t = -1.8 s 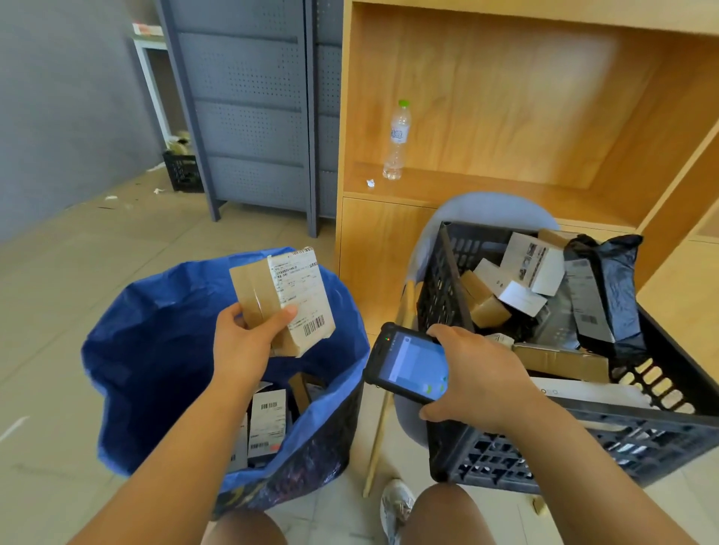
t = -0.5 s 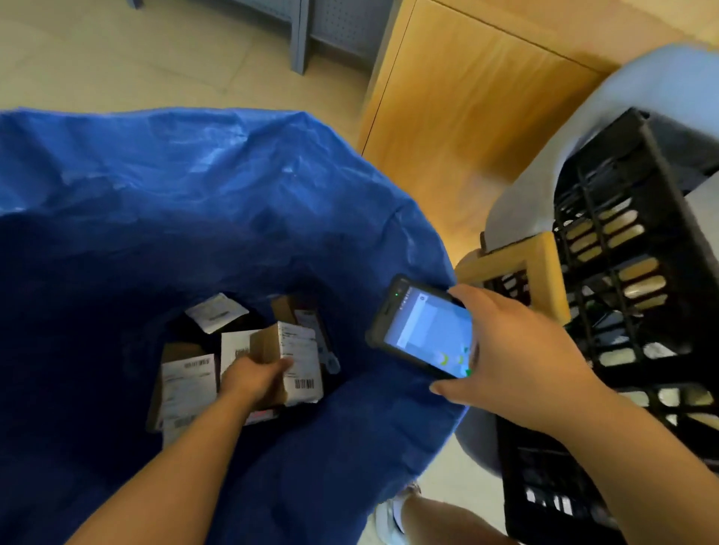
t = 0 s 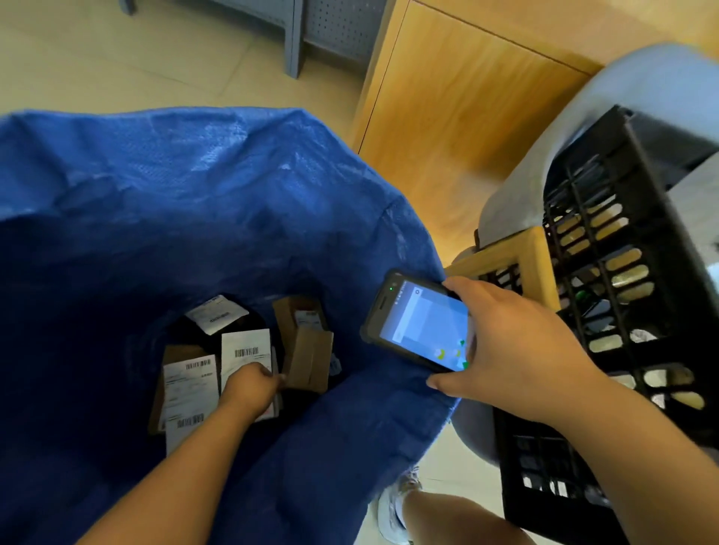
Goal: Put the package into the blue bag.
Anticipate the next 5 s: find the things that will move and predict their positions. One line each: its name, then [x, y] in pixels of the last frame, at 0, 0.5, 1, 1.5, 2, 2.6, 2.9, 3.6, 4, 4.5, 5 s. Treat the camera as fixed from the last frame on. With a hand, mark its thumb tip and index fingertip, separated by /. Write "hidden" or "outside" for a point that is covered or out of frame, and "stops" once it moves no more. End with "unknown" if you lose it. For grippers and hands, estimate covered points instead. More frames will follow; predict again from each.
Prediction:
black handheld scanner: [421, 324] [702, 502] outside outside outside outside outside outside outside outside [429, 444]
flat brown box with white label: outside outside outside outside outside outside outside outside outside outside [192, 427]
left hand: [281, 375]/[274, 386] [339, 402]/[319, 407] outside outside outside/[681, 363] outside outside outside outside [420, 543]/[375, 493] [170, 397]/[128, 388]
right hand: [422, 381]/[431, 272] outside/[718, 431] outside outside outside outside outside outside outside outside [432, 537]/[452, 379]

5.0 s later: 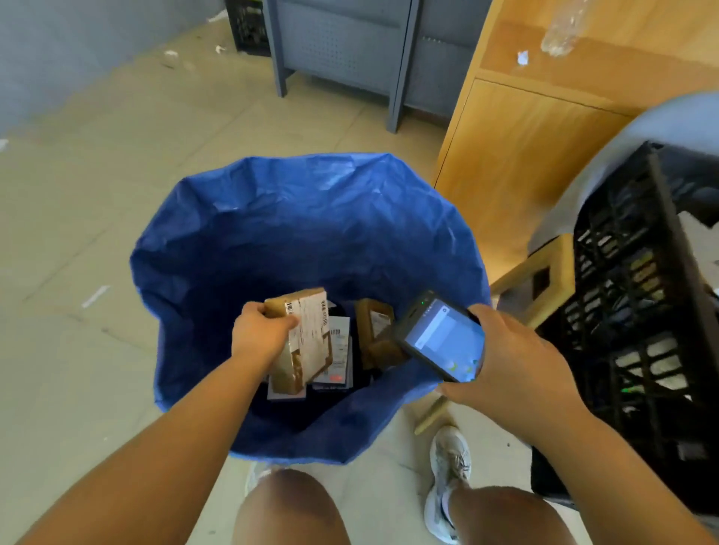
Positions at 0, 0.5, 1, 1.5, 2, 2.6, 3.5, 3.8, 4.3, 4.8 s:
black handheld scanner: [442, 337] [388, 293] [387, 294] [482, 327] outside outside outside outside outside outside
flat brown box with white label: [301, 339] [286, 332] [261, 341] hidden hidden hidden hidden hidden hidden hidden
left hand: [293, 315]/[271, 309] [277, 331]/[256, 324] [277, 345]/[267, 347] [324, 323]/[313, 324] [625, 369]/[608, 362] outside outside outside outside outside
right hand: [435, 384]/[463, 306] [381, 326]/[402, 269] [381, 330]/[401, 272] [476, 386]/[504, 309] outside outside outside outside outside outside

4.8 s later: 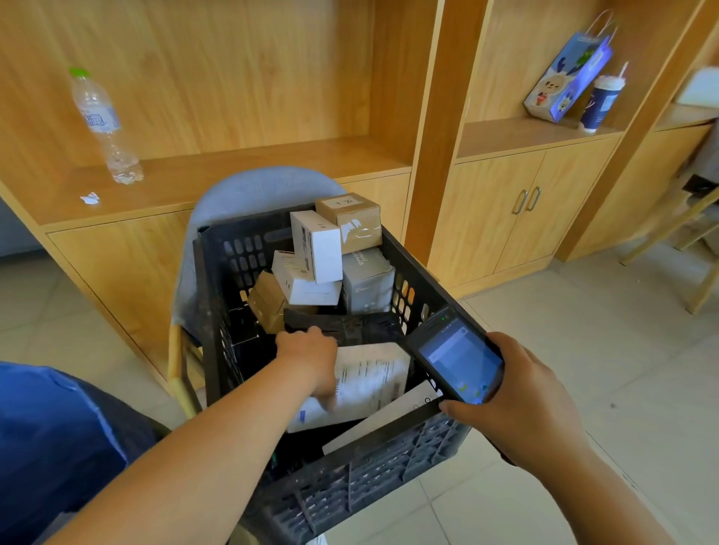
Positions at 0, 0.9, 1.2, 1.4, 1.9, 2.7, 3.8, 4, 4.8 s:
black handheld scanner: [457, 357] [379, 378] [228, 449] [107, 541] outside outside [16, 489] [1, 495] [126, 474]
flat white box with barcodes: [354, 384] [121, 334] outside outside outside outside outside stops
left hand: [335, 405]/[325, 350] [100, 350]/[94, 326] outside outside outside outside outside outside outside
right hand: [437, 403]/[478, 334] [347, 452]/[415, 339] outside/[265, 403] outside/[148, 468] outside outside [7, 534]/[26, 453] outside/[18, 463] outside/[157, 415]

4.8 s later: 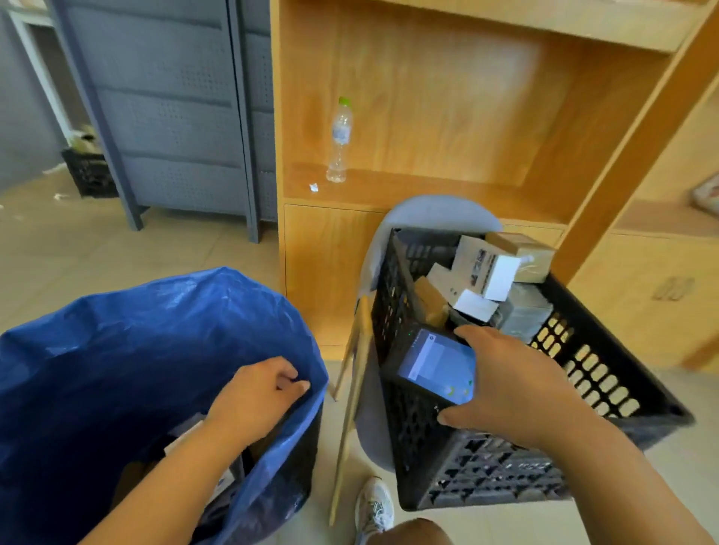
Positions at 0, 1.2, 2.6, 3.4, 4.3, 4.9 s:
black handheld scanner: [433, 364] [611, 365] [593, 335] [427, 392] [336, 388] [294, 345]
black plastic mailer with white label: hidden [521, 339] [453, 269] [279, 351] [163, 441] [220, 427]
left hand: [308, 379]/[300, 377] [496, 348]/[489, 345] [425, 297]/[415, 276] [270, 379]/[242, 350] [158, 429]/[141, 440] [216, 424]/[201, 436]
right hand: [430, 415]/[447, 337] [595, 385]/[629, 358] [566, 374]/[625, 323] [430, 448]/[446, 348] [331, 430]/[346, 358] [290, 374]/[301, 327]

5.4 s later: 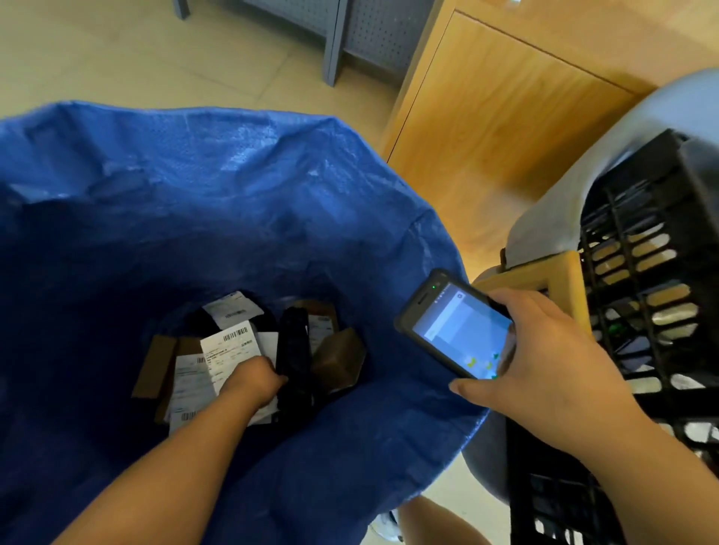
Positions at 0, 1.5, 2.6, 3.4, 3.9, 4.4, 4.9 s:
black handheld scanner: [458, 327] outside outside outside hidden outside outside
small white box with red-striped label: outside outside outside outside [514, 528] [459, 507] [223, 476]
left hand: [285, 374]/[273, 375] outside outside outside outside outside [218, 475]/[193, 471]
right hand: [447, 390]/[475, 296] outside outside outside unknown

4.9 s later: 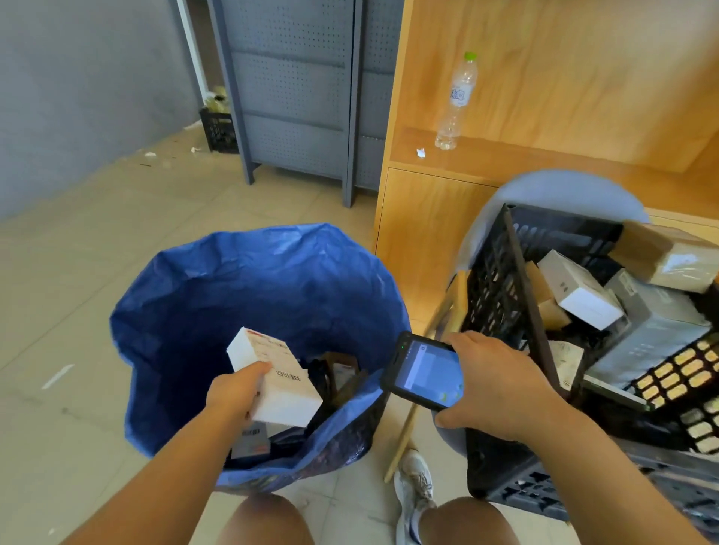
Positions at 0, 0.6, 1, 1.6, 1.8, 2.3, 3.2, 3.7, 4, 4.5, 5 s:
black handheld scanner: [426, 372] [354, 308] [351, 307] [366, 312] [394, 315] [615, 336] outside outside outside [639, 321] [498, 365]
small white box with red-striped label: [274, 376] [287, 373] [297, 359] [299, 353] stops
small white box with red-striped label: [580, 290] [580, 290] [580, 290] [580, 290] [580, 290] [580, 290] [584, 289] [602, 300] [604, 274] [452, 233] [348, 264]
left hand: [272, 367]/[261, 377] [280, 351]/[270, 365] [289, 350]/[285, 358] [290, 344]/[285, 353] [300, 340]/[291, 348] [450, 306]/[443, 312] [591, 281]/[560, 290] [606, 292]/[599, 292] [598, 289]/[601, 282] [443, 293]/[432, 274] [347, 331]/[330, 304]
right hand: [429, 414]/[438, 351] [357, 330]/[362, 293] [351, 325]/[352, 290] [372, 333]/[373, 294] [403, 344]/[403, 297] [604, 381]/[630, 303] [710, 352]/outside [717, 359]/outside outside [616, 370]/[679, 294] [506, 418]/[521, 330]

